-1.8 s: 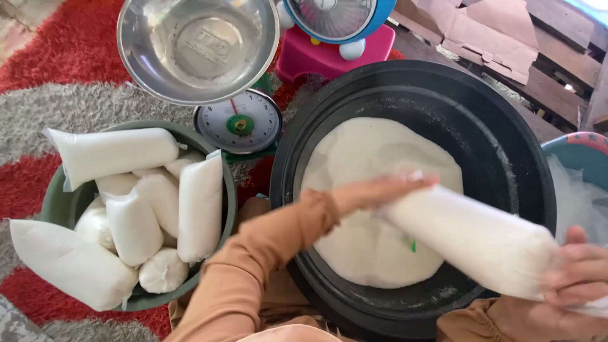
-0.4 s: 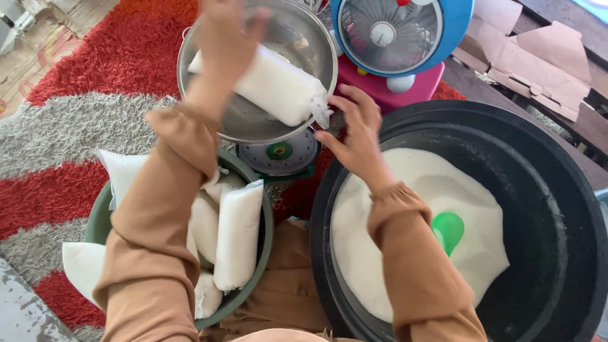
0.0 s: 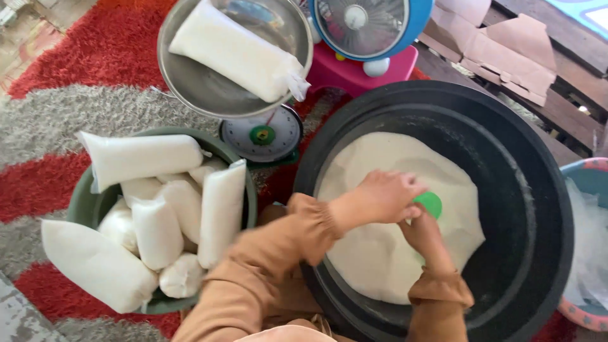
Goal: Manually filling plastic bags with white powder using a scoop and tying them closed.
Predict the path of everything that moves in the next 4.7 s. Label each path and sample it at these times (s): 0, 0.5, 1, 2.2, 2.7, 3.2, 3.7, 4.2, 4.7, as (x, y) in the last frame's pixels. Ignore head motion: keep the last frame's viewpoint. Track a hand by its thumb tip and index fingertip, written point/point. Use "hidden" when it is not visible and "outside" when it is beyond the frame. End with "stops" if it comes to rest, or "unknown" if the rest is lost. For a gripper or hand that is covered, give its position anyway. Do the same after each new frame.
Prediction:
plastic bag filled with white powder: (237, 51) (237, 51) (237, 51) (237, 51) (237, 51) (237, 51) (223, 33) (314, 102) (449, 206)
left hand: (416, 213)/(417, 192) (389, 189)/(390, 173) (390, 192)/(391, 178) (421, 183)/(406, 185) (351, 135)/(361, 126) (247, 108)/(242, 101) (248, 112)/(219, 91) (303, 119)/(252, 94) (432, 238)/(431, 180)
right hand: (394, 217)/(404, 206) (408, 233)/(409, 217) (409, 232)/(411, 219) (430, 216)/(433, 212) (376, 177)/(398, 149) (285, 84)/(306, 48) (308, 14)/(279, 42) (406, 110)/(413, 114) (535, 206)/(490, 211)

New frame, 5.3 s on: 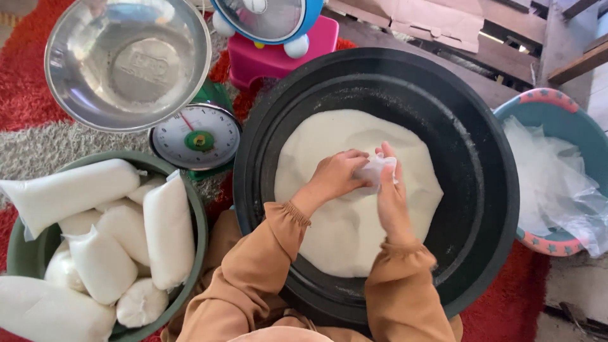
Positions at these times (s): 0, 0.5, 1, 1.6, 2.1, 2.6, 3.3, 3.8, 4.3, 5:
plastic bag filled with white powder: (371, 175) (361, 182) (357, 186) (361, 186) (354, 185) (357, 189) stops
left hand: (371, 185)/(367, 166) (362, 165)/(356, 172) (362, 165)/(362, 164) (355, 162)/(361, 162) (346, 161)/(354, 152) (365, 179)/(363, 173) (366, 172)/(366, 160) (366, 176)/(370, 173) (364, 173)/(356, 174) (368, 178)/(361, 175)
right hand: (392, 164)/(389, 145) (385, 181)/(389, 183) (395, 186)/(398, 186) (407, 179)/(407, 177) (388, 182)/(392, 179) (389, 182)/(394, 177) (377, 186)/(392, 162) (389, 175)/(395, 169) (371, 185)/(381, 167) (382, 174)/(376, 180)

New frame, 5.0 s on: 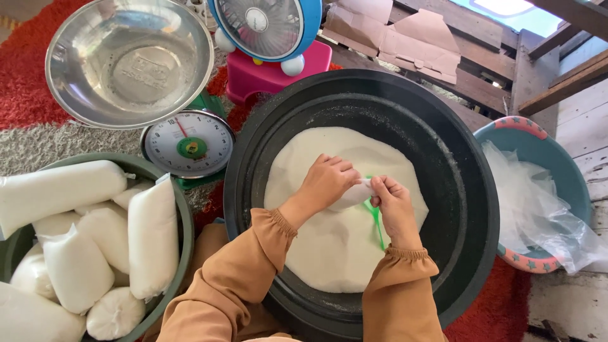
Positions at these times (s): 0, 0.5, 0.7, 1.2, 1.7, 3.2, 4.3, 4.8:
left hand: (361, 180)/(354, 178) (358, 176)/(352, 180) (360, 188)/(360, 175) (357, 182)/(351, 183) (356, 192)/(355, 178) (344, 176)/(345, 173) (360, 181)/(360, 189) (355, 188)/(357, 188)
right hand: (375, 177)/(369, 184) (366, 183)/(366, 181) (370, 181)/(366, 185) (366, 187)/(373, 168) (364, 184)/(363, 186) (355, 193)/(362, 205) (378, 177)/(374, 186) (371, 191)/(373, 185)

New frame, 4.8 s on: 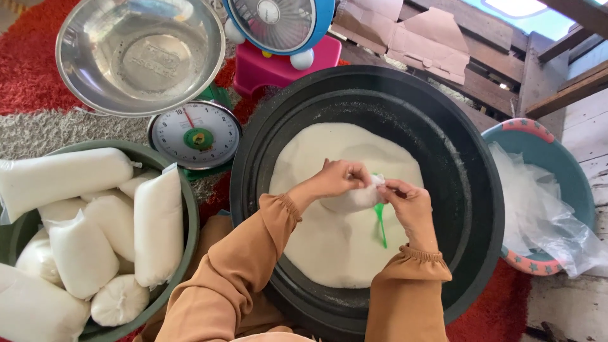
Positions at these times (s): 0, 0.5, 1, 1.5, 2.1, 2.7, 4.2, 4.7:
left hand: (362, 185)/(365, 186) (359, 192)/(360, 178) (361, 190)/(369, 166) (364, 186)/(365, 178) (369, 189)/(363, 184) (350, 192)/(348, 187) (372, 187)/(365, 191) (366, 187)/(371, 183)
right hand: (379, 189)/(382, 184) (360, 192)/(360, 189) (368, 182)/(373, 181) (372, 186)/(367, 189) (376, 189)/(373, 185) (384, 182)/(383, 176) (377, 173)/(378, 171) (379, 188)/(378, 182)

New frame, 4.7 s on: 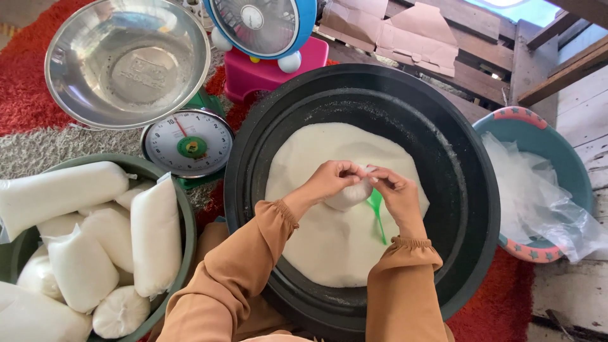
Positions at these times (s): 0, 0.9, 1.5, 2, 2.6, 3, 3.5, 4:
plastic bag filled with white powder: (350, 192) (350, 192) (352, 192) (354, 189) (351, 186) (360, 182) (354, 151) (343, 154)
left hand: (357, 182)/(362, 177) (355, 182)/(353, 173) (360, 197)/(356, 181) (352, 187)/(346, 182) (339, 171)/(349, 164) (345, 212)/(354, 155) (370, 148)/(348, 138) (317, 126)/(332, 143)
right hand: (371, 181)/(369, 175) (361, 180)/(359, 175) (366, 178)/(359, 176) (368, 179)/(371, 173) (349, 202)/(365, 159) (351, 196)/(369, 161) (366, 174)/(385, 146) (337, 201)/(352, 172)

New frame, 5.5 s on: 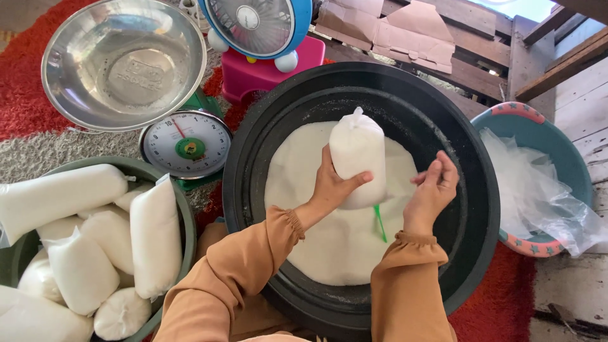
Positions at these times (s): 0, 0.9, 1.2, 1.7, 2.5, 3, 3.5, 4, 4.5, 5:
plastic bag filled with white powder: (357, 160) (215, 182) (87, 239) (109, 256) stops
empty clear plastic bag: (569, 223) (569, 223) (569, 223) (569, 223) (569, 223) (605, 188) (549, 147) (391, 143) (377, 157) (325, 127)
left hand: (378, 178)/(344, 141) (232, 214)/(184, 168) (112, 237)/(54, 212) (123, 219)/(67, 200) (335, 209)/(340, 189) (338, 214)/(345, 196) (362, 189)/(368, 174) (340, 148)/(338, 141) (363, 175)/(353, 174) (302, 117)/(310, 119)
right hand: (438, 162)/(439, 153) (371, 183)/(377, 177) (374, 183)/(378, 178) (402, 173)/(406, 169) (576, 252)/(595, 271) outside outside (459, 172)/(463, 175) (377, 165)/(376, 168) (377, 213)/(389, 216)

